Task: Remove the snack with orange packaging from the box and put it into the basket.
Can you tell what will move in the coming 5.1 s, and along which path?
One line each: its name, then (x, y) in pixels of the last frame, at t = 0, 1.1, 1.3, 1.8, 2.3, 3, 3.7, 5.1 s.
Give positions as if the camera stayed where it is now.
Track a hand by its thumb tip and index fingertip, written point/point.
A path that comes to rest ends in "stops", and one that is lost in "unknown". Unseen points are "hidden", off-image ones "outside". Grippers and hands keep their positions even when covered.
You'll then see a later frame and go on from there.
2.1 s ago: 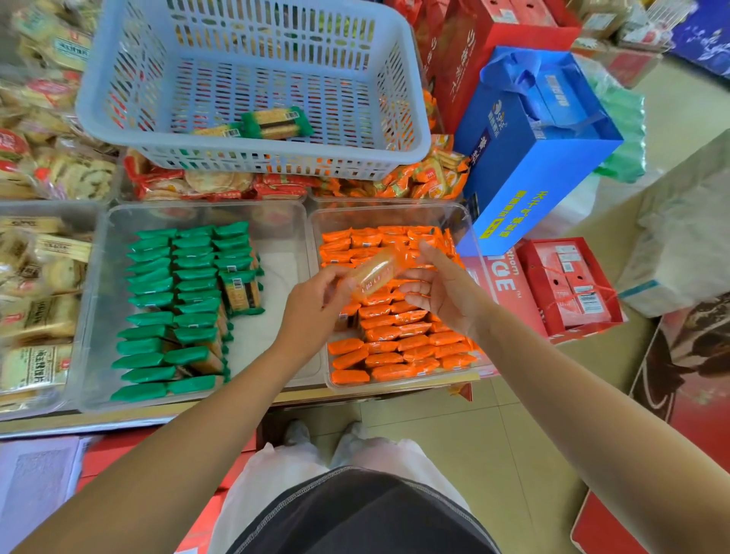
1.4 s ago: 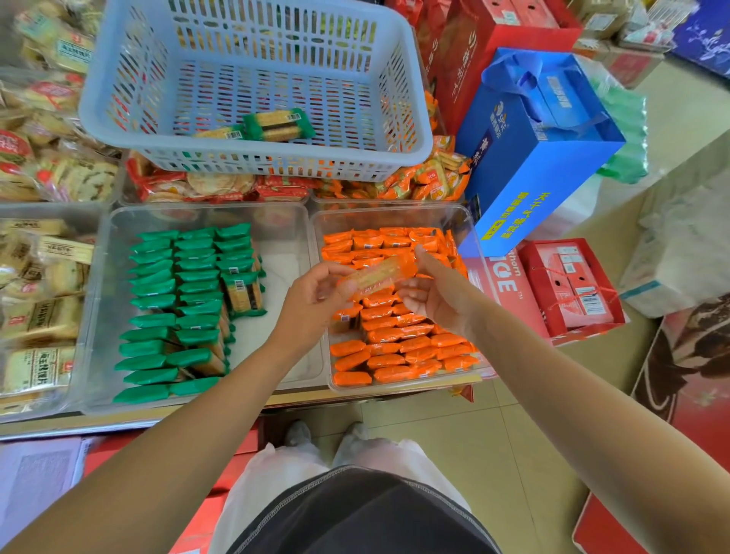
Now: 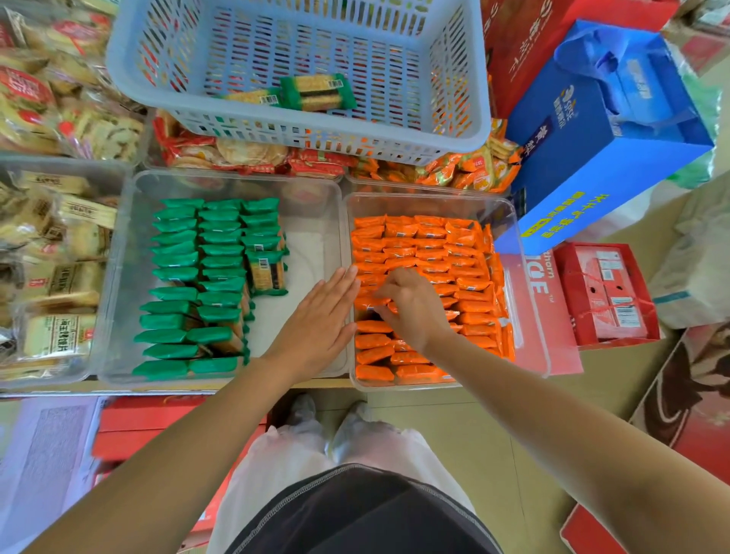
orange-wrapped cracker packet: hidden (422, 265) (426, 269) (424, 264) (429, 284) (373, 304) (374, 314) (374, 314)
orange-wrapped cracker packet: hidden hidden hidden hidden hidden hidden (369, 292) (421, 271)
left hand: (357, 320)/(355, 275) (415, 305)/(400, 253) (410, 289)/(399, 258) (392, 274)/(385, 280) (390, 290)/(389, 295) (360, 317)/(353, 268) (358, 314)/(352, 267) (406, 286)/(399, 262)
right hand: (380, 309)/(377, 297) (460, 258)/(459, 260) (467, 255)/(459, 257) (461, 265)/(468, 270) (451, 255)/(443, 264) (370, 309)/(367, 295) (379, 287)/(375, 286) (464, 249)/(448, 246)

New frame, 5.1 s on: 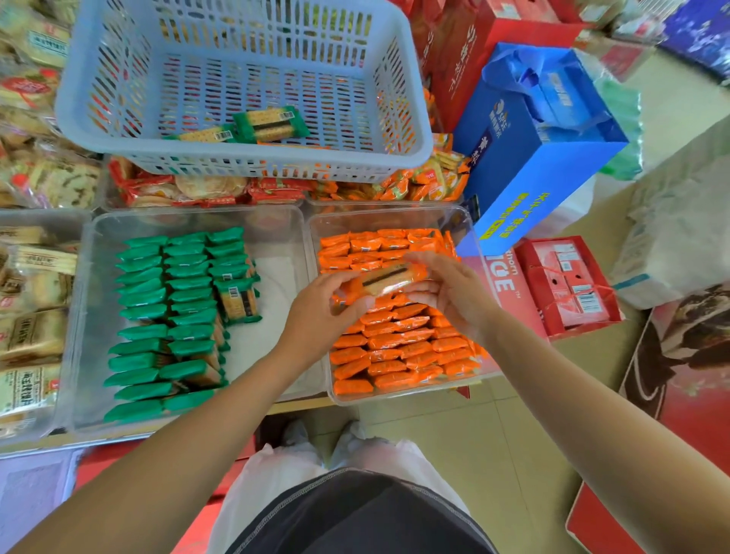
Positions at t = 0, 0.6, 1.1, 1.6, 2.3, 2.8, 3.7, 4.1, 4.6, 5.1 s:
orange-wrapped cracker packet: (383, 281) (386, 281) (378, 282) (352, 297) (344, 315) stops
orange-wrapped cracker packet: hidden hidden hidden hidden (343, 298) (340, 293) (383, 295) (380, 292) (369, 287) (365, 280)
left hand: (370, 297)/(363, 275) (360, 291)/(360, 287) (344, 314)/(345, 275) (339, 340)/(329, 294) (332, 351)/(329, 320) (332, 352)/(329, 324) (340, 296)/(352, 292) (360, 311)/(354, 283) (349, 298)/(335, 301) (341, 335)/(332, 300)
right hand: (422, 256)/(407, 255) (421, 281)/(424, 288) (397, 278)/(403, 257) (355, 302)/(347, 282) (359, 297)/(350, 290) (355, 282)/(353, 281) (413, 272)/(418, 285) (413, 270)/(402, 281) (404, 281)/(407, 283) (386, 269)/(393, 254)

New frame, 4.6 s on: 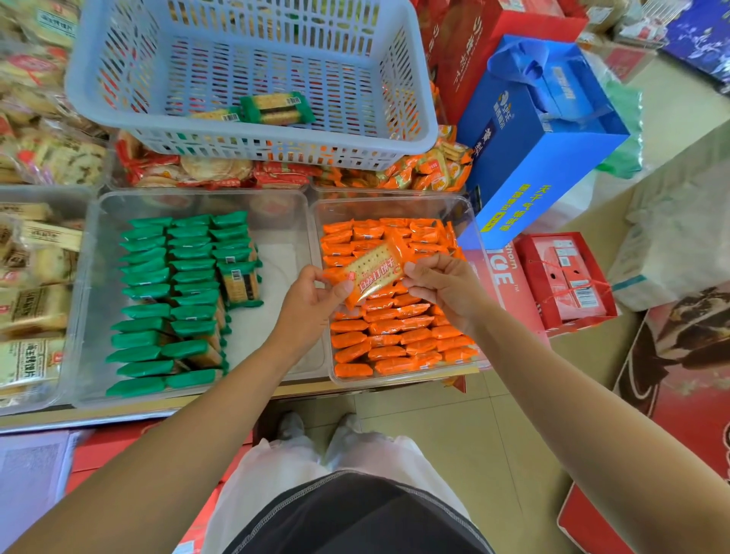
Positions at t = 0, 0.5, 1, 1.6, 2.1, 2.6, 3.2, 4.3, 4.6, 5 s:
orange-wrapped cracker packet: (372, 270) (367, 265) (343, 288) stops
orange-wrapped cracker packet: hidden hidden hidden (342, 273) (353, 248) (379, 274) (384, 270) (369, 273) (380, 280) (363, 242)
left hand: (352, 279)/(338, 282) (343, 318)/(334, 283) (338, 335)/(331, 303) (338, 332)/(331, 301) (339, 334)/(332, 300) (357, 277)/(356, 268) (367, 284)/(369, 278) (344, 279)/(331, 281) (358, 287)/(344, 288) (341, 319)/(329, 276)
right hand: (407, 265)/(409, 267) (389, 254)/(396, 239) (356, 288)/(342, 278) (348, 273)/(347, 265) (377, 236)/(376, 234) (399, 246)/(395, 251) (419, 256)/(403, 249) (407, 268)/(407, 265) (404, 242)/(388, 269) (379, 240)/(379, 215)

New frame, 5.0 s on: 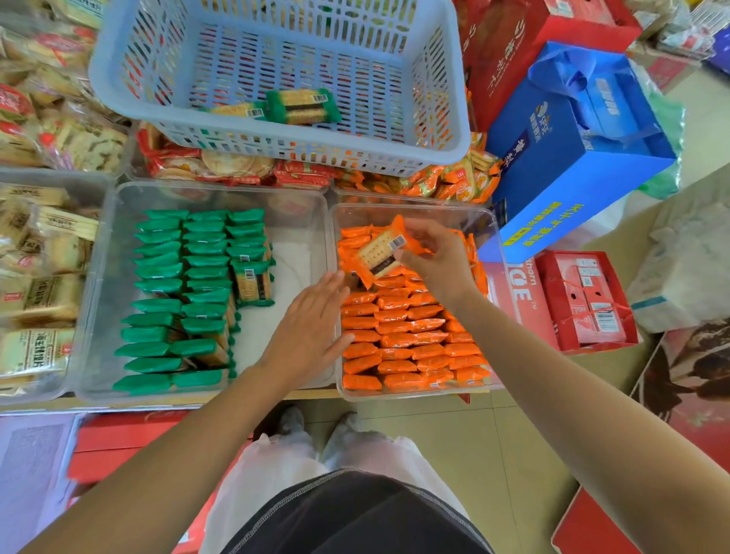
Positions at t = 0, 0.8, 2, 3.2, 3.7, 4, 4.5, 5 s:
orange-wrapped cracker packet: (382, 252) (358, 283) stops
orange-wrapped cracker packet: hidden (351, 263) (391, 292) (402, 304) (400, 308) (386, 301) (366, 255) (354, 267)
left hand: (353, 330)/(344, 284) (350, 328)/(340, 281) (385, 320)/(371, 278) (367, 324)/(378, 307) (369, 306)/(369, 296) (362, 300)/(362, 286) (353, 324)/(342, 276) (353, 321)/(339, 266)
right hand: (399, 252)/(401, 226) (368, 269)/(366, 263) (420, 266)/(417, 272) (423, 287)/(419, 276) (425, 280)/(424, 282) (408, 296)/(407, 281) (386, 255)/(386, 240) (363, 274)/(360, 266)

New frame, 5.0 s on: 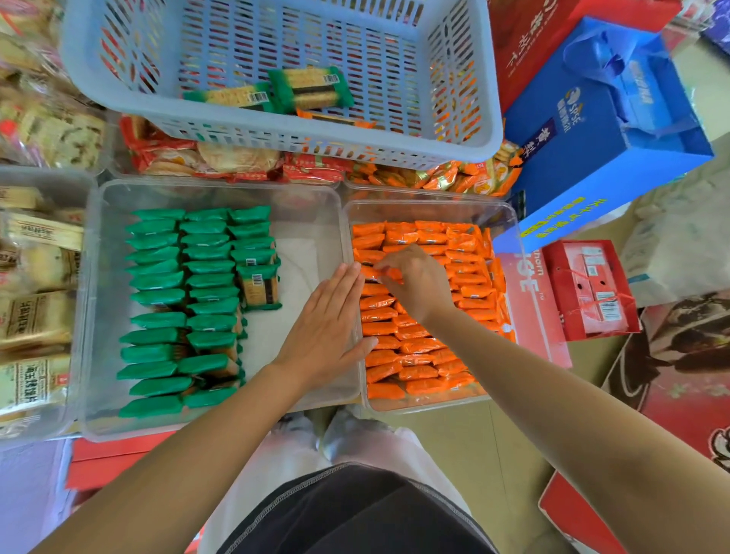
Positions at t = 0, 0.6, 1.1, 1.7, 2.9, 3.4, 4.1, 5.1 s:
orange-wrapped cracker packet: (370, 256) (372, 259) (401, 241) (418, 282) (429, 297) (430, 299) (384, 247) (374, 263)
left hand: (376, 332)/(357, 271) (377, 333)/(358, 268) (379, 292)/(359, 248) (391, 281)/(381, 269) (403, 291)/(393, 291) (414, 316)/(403, 296) (374, 319)/(355, 267) (374, 311)/(357, 256)
right hand: (380, 277)/(377, 268) (373, 267)/(375, 254) (431, 228)/(435, 232) (457, 268)/(452, 279) (473, 291)/(476, 304) (468, 272)/(441, 279) (405, 246)/(396, 228) (383, 248)/(380, 238)

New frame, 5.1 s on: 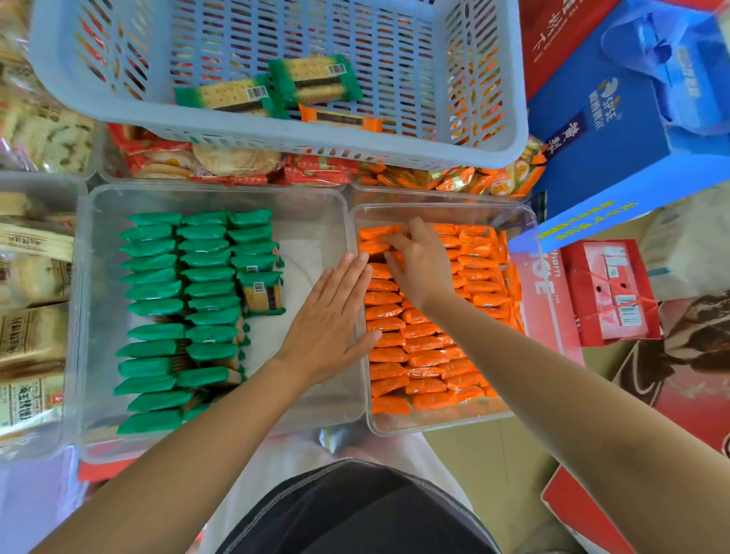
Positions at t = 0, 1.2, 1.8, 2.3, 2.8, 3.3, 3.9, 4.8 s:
orange-wrapped cracker packet: (375, 246) (430, 250) (423, 288) (435, 296) (443, 308) (422, 297) (388, 245) (382, 254)
left hand: (380, 324)/(363, 265) (390, 301)/(374, 249) (389, 301)/(399, 282) (386, 276)/(412, 293) (436, 331)/(409, 285) (386, 305)/(384, 274) (379, 325)/(366, 269) (379, 318)/(364, 255)
right hand: (392, 253)/(388, 242) (475, 236)/(472, 241) (458, 278)/(450, 258) (478, 282)/(474, 291) (470, 285)/(467, 273) (450, 292)/(450, 277) (401, 246)/(397, 227) (397, 233)/(393, 223)

